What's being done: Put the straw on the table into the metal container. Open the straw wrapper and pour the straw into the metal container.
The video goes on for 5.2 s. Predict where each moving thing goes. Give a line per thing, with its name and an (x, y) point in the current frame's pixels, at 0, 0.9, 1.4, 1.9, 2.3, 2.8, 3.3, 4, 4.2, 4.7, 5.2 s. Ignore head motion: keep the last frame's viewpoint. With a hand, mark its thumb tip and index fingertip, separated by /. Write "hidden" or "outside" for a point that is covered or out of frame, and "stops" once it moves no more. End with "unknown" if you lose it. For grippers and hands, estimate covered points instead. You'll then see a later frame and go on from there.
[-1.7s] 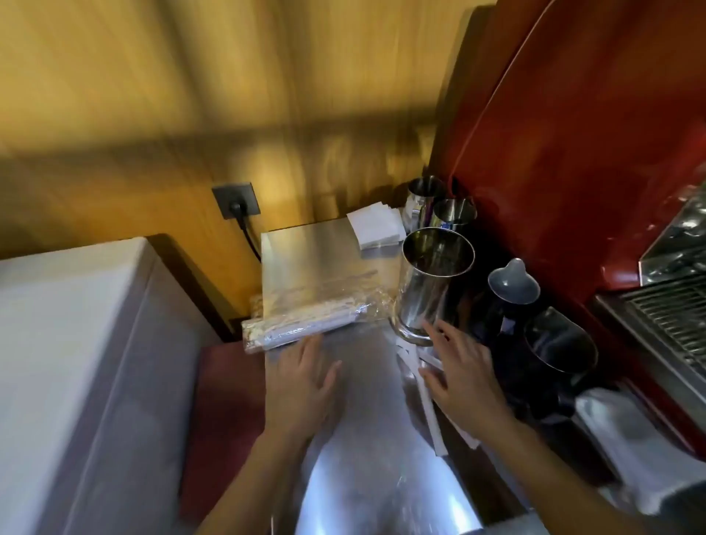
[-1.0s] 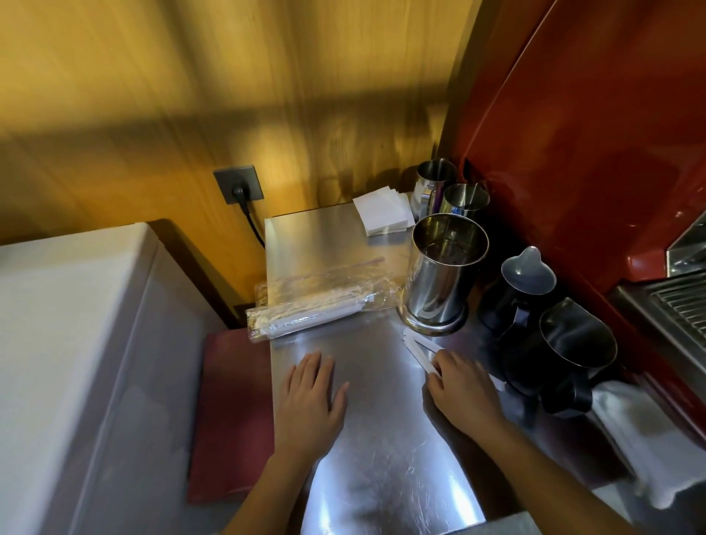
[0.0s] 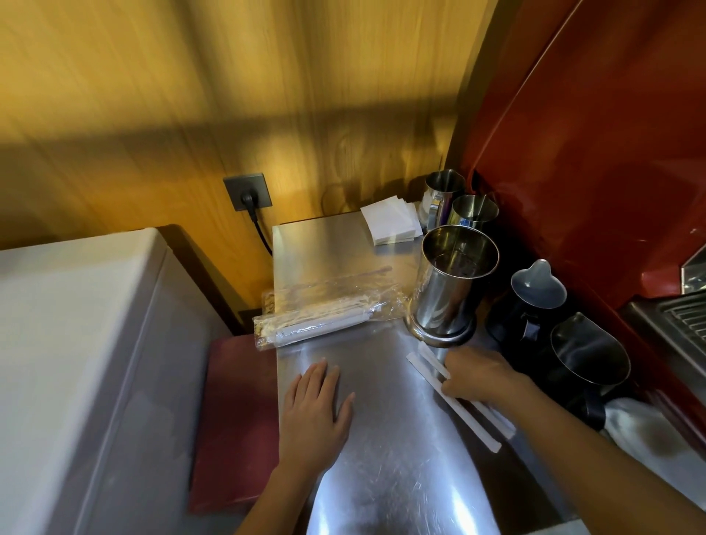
white paper-wrapped straw: (468, 392) (469, 213) (431, 252) stops
white paper-wrapped straw: (453, 403) (453, 403) (453, 403) (453, 403) (456, 405) (442, 341) (469, 240) hidden hidden hidden hidden
clear plastic bag: (329, 309) (329, 309) (329, 309) (329, 309) (329, 309) (329, 309) (329, 309) (329, 309) (328, 307) (334, 308) (336, 323)
bundle of white wrapped straws: (319, 322) (319, 322) (319, 322) (319, 322) (319, 322) (319, 322) (319, 322) (319, 322) (317, 320) (322, 324) (330, 347)
left hand: (350, 395)/(337, 375) (349, 398)/(337, 378) (349, 396)/(337, 375) (348, 398)/(336, 373) (348, 395)/(336, 372) (349, 398)/(336, 373) (351, 402)/(339, 376) (333, 356)/(330, 360) (330, 331)/(327, 317) (323, 325)/(316, 298) (321, 362)/(324, 344)
right hand: (446, 376)/(451, 378) (466, 212)/(475, 212) (450, 261)/(451, 262) (427, 378)/(436, 378) (429, 380)/(442, 371) (424, 320)/(428, 323) (460, 242)/(464, 244) (378, 272)/(378, 278) (361, 302)/(360, 304) (336, 321)/(333, 302) (354, 367)/(346, 347)

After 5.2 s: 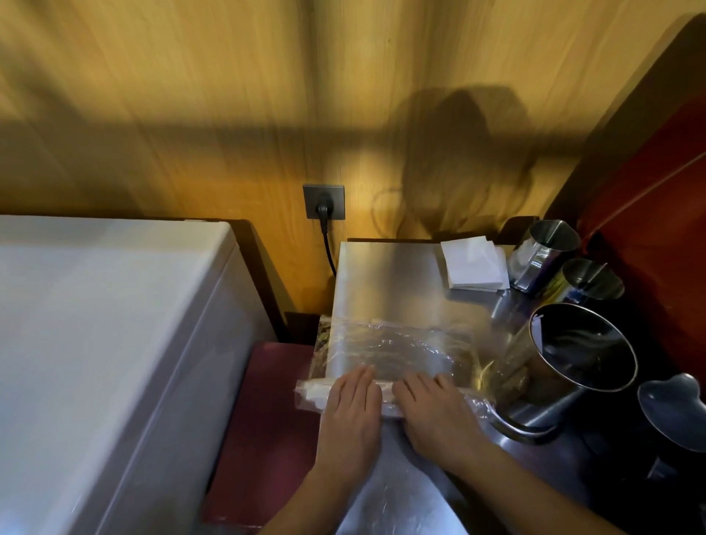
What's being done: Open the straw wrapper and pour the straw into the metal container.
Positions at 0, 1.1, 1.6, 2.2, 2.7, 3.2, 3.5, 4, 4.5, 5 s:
clear plastic bag: (392, 370) (379, 414) (375, 384) (378, 387) (379, 398) (373, 365) (351, 360) (366, 365) (326, 308) (337, 309)
bundle of white wrapped straws: (381, 397) (365, 463) (362, 454) (360, 463) (360, 481) (355, 461) (355, 477) (365, 495) (394, 458) (420, 414)
left hand: (370, 418)/(377, 396) (407, 456)/(384, 452) (405, 461)/(393, 453) (393, 464)/(389, 446) (421, 308)/(428, 234) (369, 289)/(355, 293) (487, 312)/(525, 233) (504, 286)/(496, 297) (494, 310)/(514, 278) (459, 223)/(452, 230)
right hand: (408, 435)/(402, 408) (390, 361)/(393, 358) (405, 306)/(411, 306) (406, 294)/(411, 292) (401, 307)/(415, 311) (448, 337)/(455, 297) (448, 326)/(449, 329) (456, 346)/(467, 356) (465, 349)/(466, 353) (479, 365)/(489, 370)

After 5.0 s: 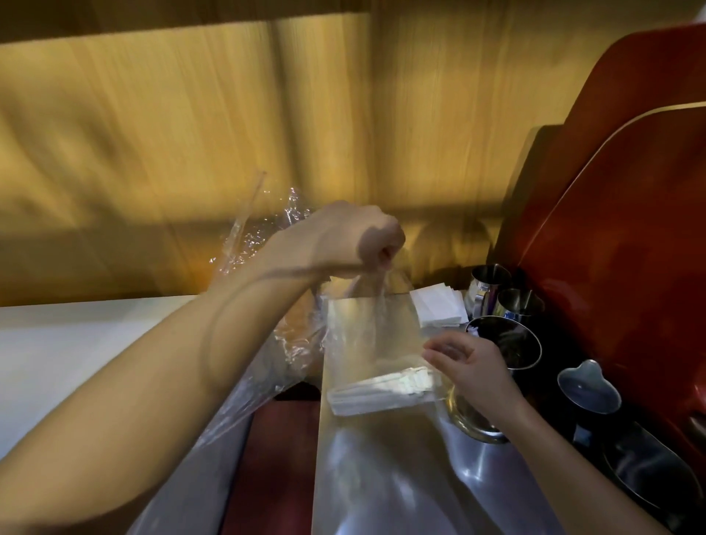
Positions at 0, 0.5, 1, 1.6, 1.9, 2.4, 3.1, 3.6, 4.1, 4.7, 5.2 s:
clear plastic bag: (320, 325) (318, 320) (352, 381) (360, 359) (356, 359) (369, 363) (393, 275) (470, 235) (631, 226) outside (573, 243)
bundle of white wrapped straws: (383, 392) (411, 385) (425, 387) (401, 407) (395, 408) (398, 408) (424, 343) (489, 317) (650, 349) outside (580, 341)
left hand: (382, 255)/(379, 259) (347, 249)/(337, 253) (318, 307)/(316, 315) (312, 305)/(322, 309) (362, 315)/(356, 290) (449, 318)/(439, 319) (440, 204)/(429, 212) (518, 132)/(514, 136) outside outside (541, 129)/(540, 137)
right hand: (421, 354)/(422, 351) (453, 334)/(453, 333) (452, 324)/(454, 328) (453, 309)/(452, 310) (448, 320)/(450, 318) (449, 330)/(450, 323) (476, 344)/(476, 338) (564, 315)/(567, 312) outside outside outside

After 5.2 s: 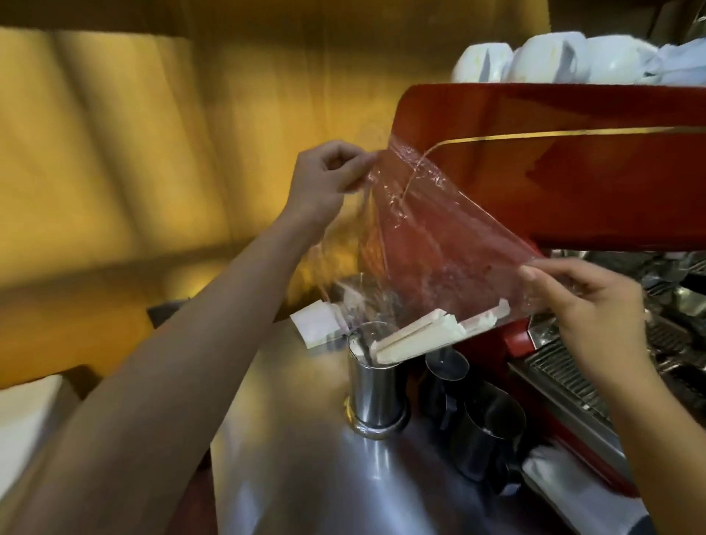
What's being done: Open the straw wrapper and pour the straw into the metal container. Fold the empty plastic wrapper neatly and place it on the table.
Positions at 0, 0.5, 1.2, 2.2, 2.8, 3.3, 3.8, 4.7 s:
clear plastic bag: (410, 254) (372, 256) (346, 265) (329, 243) (337, 225) (326, 227) (279, 270) (248, 285)
bundle of white wrapped straws: (430, 335) (396, 328) (383, 327) (367, 342) stops
left hand: (369, 162)/(369, 169) (300, 189)/(300, 195) (291, 260)/(292, 258) (273, 260)/(275, 260) (274, 255)/(277, 255) (252, 251)/(257, 253) (176, 262)/(174, 280) (113, 294)/(120, 308)
right hand: (520, 266)/(523, 264) (456, 246)/(457, 249) (423, 251)/(420, 253) (410, 241)/(407, 242) (430, 221)/(426, 225) (414, 216)/(410, 220) (369, 221)/(366, 226) (332, 264)/(332, 262)

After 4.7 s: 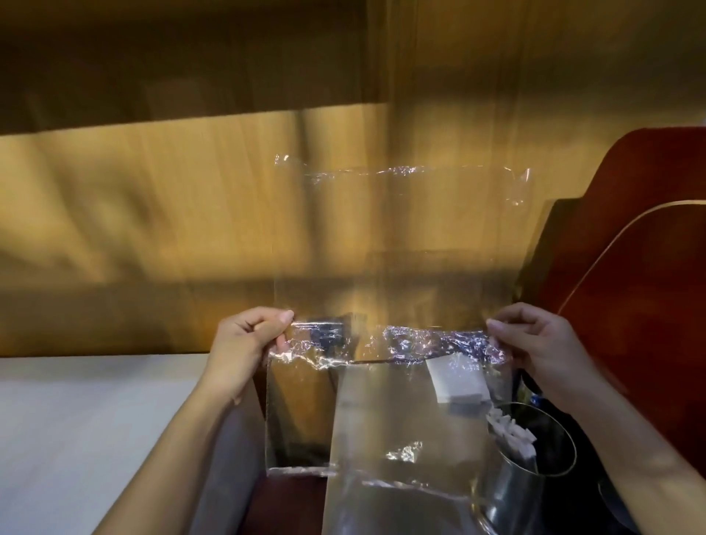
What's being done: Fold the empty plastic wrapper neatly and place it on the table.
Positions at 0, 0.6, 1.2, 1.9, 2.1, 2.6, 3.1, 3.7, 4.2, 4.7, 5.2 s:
clear plastic bag: (395, 331) (393, 394) (388, 397) (370, 422) (371, 427) (393, 375) (403, 381) (406, 404) (406, 456) (436, 495) (422, 478)
left hand: (293, 313)/(294, 326) (286, 341)/(299, 352) (309, 372)/(307, 329) (338, 356)/(370, 331) (343, 355)/(368, 308) (339, 368)/(357, 338) (359, 375)/(360, 375) (353, 387)/(356, 388) (322, 391)/(349, 396) (370, 401)/(365, 378) (420, 444)/(418, 450)
right hand: (487, 329)/(487, 327) (495, 352)/(498, 352) (483, 367)/(480, 311) (429, 382)/(412, 341) (426, 378)/(425, 374) (451, 348)/(446, 342) (462, 364)/(458, 360) (464, 392)/(454, 387) (475, 403)/(465, 395) (460, 416)/(448, 404) (444, 427)/(433, 357)

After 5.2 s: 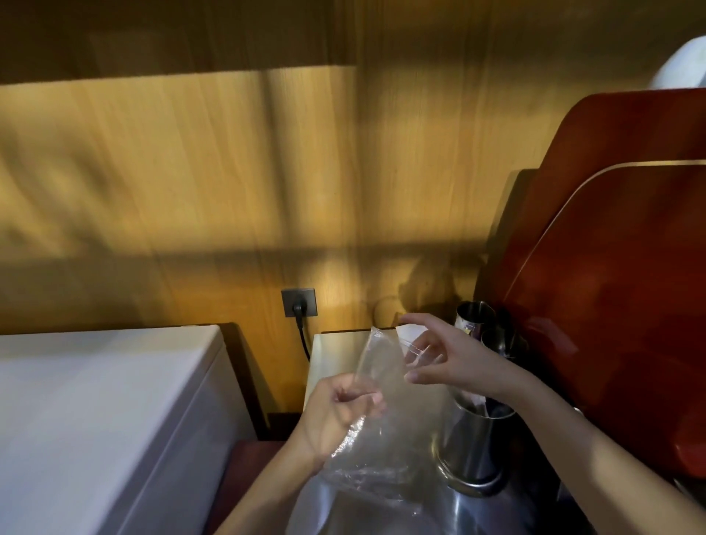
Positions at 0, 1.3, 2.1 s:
clear plastic bag: (381, 425) (362, 444) (355, 423)
left hand: (380, 396)/(379, 402) (329, 452)/(315, 427) (335, 424)/(328, 411)
right hand: (401, 379)/(394, 317) (384, 427)/(387, 422) (374, 413)/(379, 408)

